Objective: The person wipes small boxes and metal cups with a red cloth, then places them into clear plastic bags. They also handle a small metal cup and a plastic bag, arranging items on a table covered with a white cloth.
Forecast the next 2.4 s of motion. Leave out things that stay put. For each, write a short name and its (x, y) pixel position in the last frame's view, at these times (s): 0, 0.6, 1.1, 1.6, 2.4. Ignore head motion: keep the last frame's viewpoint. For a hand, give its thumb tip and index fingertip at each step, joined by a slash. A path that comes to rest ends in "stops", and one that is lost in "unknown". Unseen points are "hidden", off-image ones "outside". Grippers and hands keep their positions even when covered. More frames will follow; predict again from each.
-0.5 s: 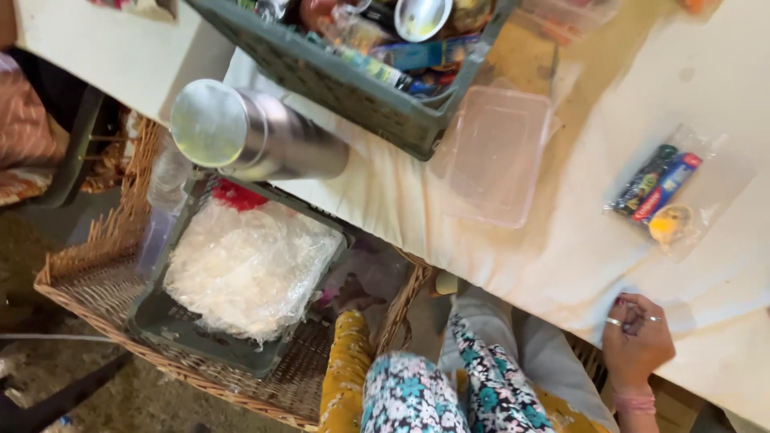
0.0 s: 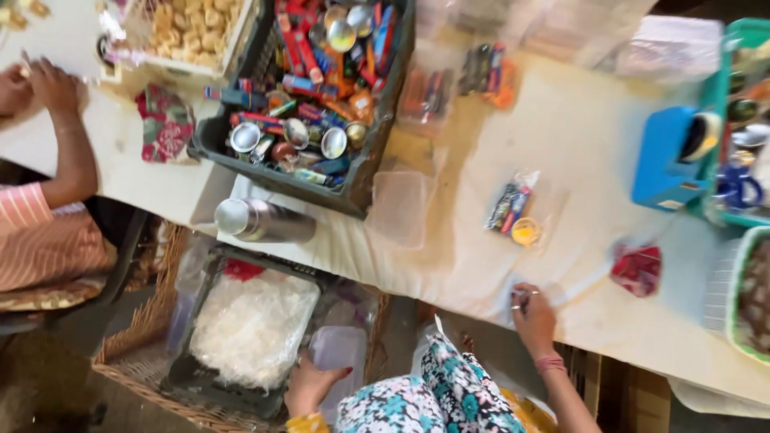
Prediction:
clear plastic box: (338, 358) (421, 219) (399, 217) (399, 217) (528, 185)
left hand: (350, 366)/(305, 344) (428, 224)/(403, 200) (481, 159)/(478, 155) (464, 199)/(456, 166) (546, 237)/(547, 204)
right hand: (516, 295)/(519, 287) (432, 272)/(457, 238) (349, 328)/(338, 272) (369, 360)/(339, 343) (525, 229)/(568, 193)

